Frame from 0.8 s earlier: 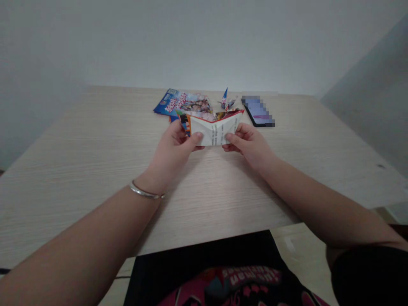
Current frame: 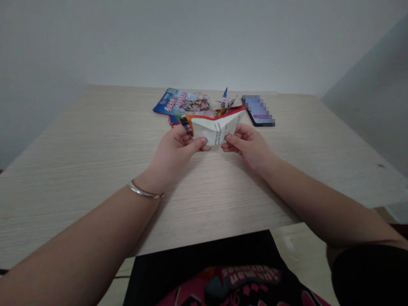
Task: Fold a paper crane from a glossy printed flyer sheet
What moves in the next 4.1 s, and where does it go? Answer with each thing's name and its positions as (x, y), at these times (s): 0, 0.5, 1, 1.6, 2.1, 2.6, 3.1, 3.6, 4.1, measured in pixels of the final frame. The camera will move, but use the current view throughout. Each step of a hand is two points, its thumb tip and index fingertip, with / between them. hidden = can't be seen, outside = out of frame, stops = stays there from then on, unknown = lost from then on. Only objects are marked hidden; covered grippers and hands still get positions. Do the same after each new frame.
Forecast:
creased glossy flyer sheet: (213, 130) (214, 130) (212, 136) (214, 135) (217, 136) (214, 135) (215, 148) stops
left hand: (211, 139)/(205, 130) (212, 139)/(207, 133) (205, 145)/(203, 136) (215, 152)/(204, 112) (212, 154)/(208, 144) (200, 145)/(200, 143) (207, 164)/(212, 155) (210, 163)/(213, 161) (213, 165)/(218, 161)
right hand: (221, 137)/(223, 134) (219, 141)/(222, 136) (216, 149)/(215, 126) (221, 146)/(219, 125) (225, 147)/(225, 122) (231, 139)/(229, 119) (231, 149)/(226, 153) (229, 142)/(224, 144) (225, 139)/(226, 113)

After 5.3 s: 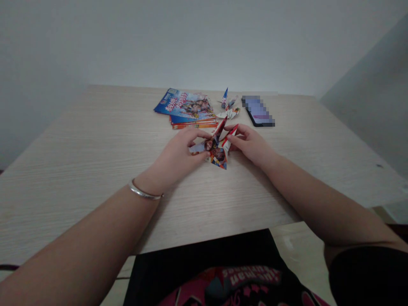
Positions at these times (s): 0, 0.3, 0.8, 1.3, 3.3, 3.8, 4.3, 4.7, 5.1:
creased glossy flyer sheet: (216, 147) (217, 149) (218, 145) (214, 139) (213, 137) (212, 135) stops
left hand: (209, 152)/(213, 138) (210, 161)/(218, 145) (211, 152)/(214, 142) (215, 154)/(214, 144) (212, 144)/(207, 140) (212, 143)/(209, 136) (210, 148)/(205, 140) (213, 145)/(207, 136) (211, 143)/(207, 138)
right hand: (224, 137)/(221, 131) (225, 137)/(224, 132) (222, 141)/(218, 128) (221, 148)/(219, 140) (215, 147)/(221, 144) (214, 146)/(221, 140) (215, 146)/(222, 138) (214, 147)/(217, 132) (215, 141)/(221, 140)

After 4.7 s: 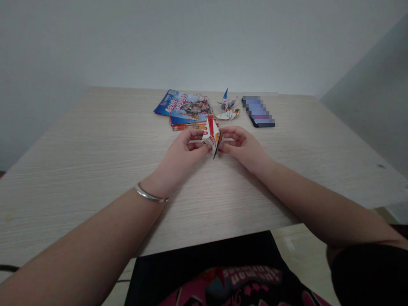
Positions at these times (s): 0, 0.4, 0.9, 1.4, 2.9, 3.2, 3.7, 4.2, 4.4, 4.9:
creased glossy flyer sheet: (212, 137) (213, 134) (209, 142) (211, 144) (209, 149) (210, 149) (211, 145) (225, 148) (225, 146) (224, 140)
left hand: (214, 146)/(208, 137) (212, 144)/(209, 139) (215, 150)/(209, 133) (210, 154)/(206, 137) (215, 155)/(213, 140) (214, 156)/(215, 143) (214, 150)/(212, 139) (212, 150)/(217, 142) (211, 148)/(215, 145) (213, 146)/(215, 144)
right hand: (215, 148)/(218, 133) (217, 142)/(223, 141) (218, 148)/(225, 142) (222, 146)/(221, 143) (219, 153)/(216, 154) (220, 152)/(218, 156) (221, 149)/(221, 150) (219, 155)/(218, 146) (220, 151)/(220, 146) (222, 146)/(218, 141)

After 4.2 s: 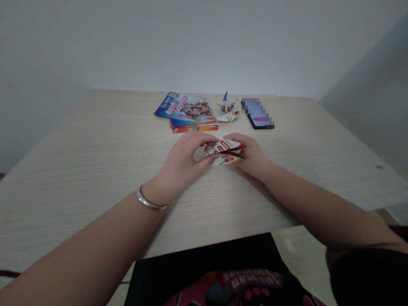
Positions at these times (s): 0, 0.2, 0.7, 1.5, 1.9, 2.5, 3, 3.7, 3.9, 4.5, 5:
creased glossy flyer sheet: (224, 151) (225, 149) (224, 144) (217, 145) (216, 147) (216, 148) (217, 153) (214, 140) (215, 142) (213, 139) (212, 138)
left hand: (212, 154)/(217, 145) (211, 152)/(215, 149) (213, 149)/(215, 148) (211, 142)/(210, 146) (214, 146)/(210, 144) (216, 144)/(211, 149) (215, 149)/(215, 155) (212, 150)/(211, 146) (217, 155)/(217, 146) (215, 150)/(212, 143) (214, 149)/(213, 144)
right hand: (219, 158)/(218, 150) (220, 155)/(220, 149) (222, 150)/(218, 145) (217, 148)/(219, 144) (215, 149)/(218, 143) (215, 146)/(219, 143) (217, 149)/(220, 151) (215, 146)/(216, 140) (213, 150)/(217, 145) (215, 149)/(218, 142) (212, 152)/(215, 144)

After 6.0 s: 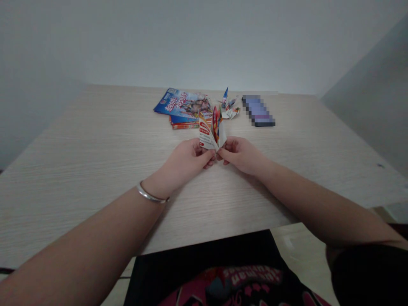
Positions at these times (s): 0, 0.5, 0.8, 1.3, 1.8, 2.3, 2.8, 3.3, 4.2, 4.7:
creased glossy flyer sheet: (213, 133) (216, 137) (215, 144) (215, 154) (216, 159) (214, 162) (214, 164) (216, 150) (210, 157) (207, 158)
left hand: (216, 153)/(216, 156) (219, 154)/(217, 159) (212, 137)/(208, 148) (215, 141)/(212, 150) (214, 149)/(213, 158) (213, 149)/(211, 149) (213, 151)/(213, 155) (219, 152)/(213, 142) (217, 142)/(211, 145) (209, 133)/(210, 144)
right hand: (212, 152)/(217, 155) (215, 145)/(217, 147) (211, 155)/(214, 149) (212, 150)/(220, 148) (213, 145)/(217, 145) (215, 150)/(218, 146) (214, 150)/(218, 148) (215, 145)/(217, 141) (211, 153)/(217, 147) (210, 157)/(216, 152)

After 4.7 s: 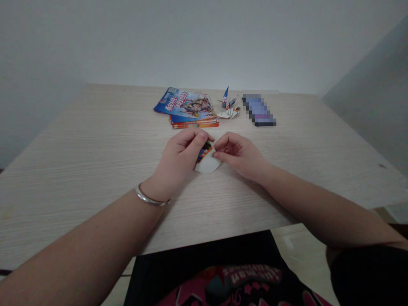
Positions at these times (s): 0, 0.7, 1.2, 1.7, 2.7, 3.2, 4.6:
creased glossy flyer sheet: (208, 158) (213, 144) (215, 148) (215, 162) (220, 175) (219, 180) (215, 191)
left hand: (210, 133)/(210, 144) (217, 146)/(212, 140) (212, 149)/(209, 149) (220, 145)/(217, 147) (223, 152)/(216, 156) (230, 150)/(217, 158) (227, 155)/(216, 163)
right hand: (210, 157)/(217, 152) (220, 145)/(218, 145) (226, 147)/(226, 150) (221, 147)/(221, 145) (222, 150)/(227, 146) (219, 150)/(224, 148) (218, 157)/(221, 155)

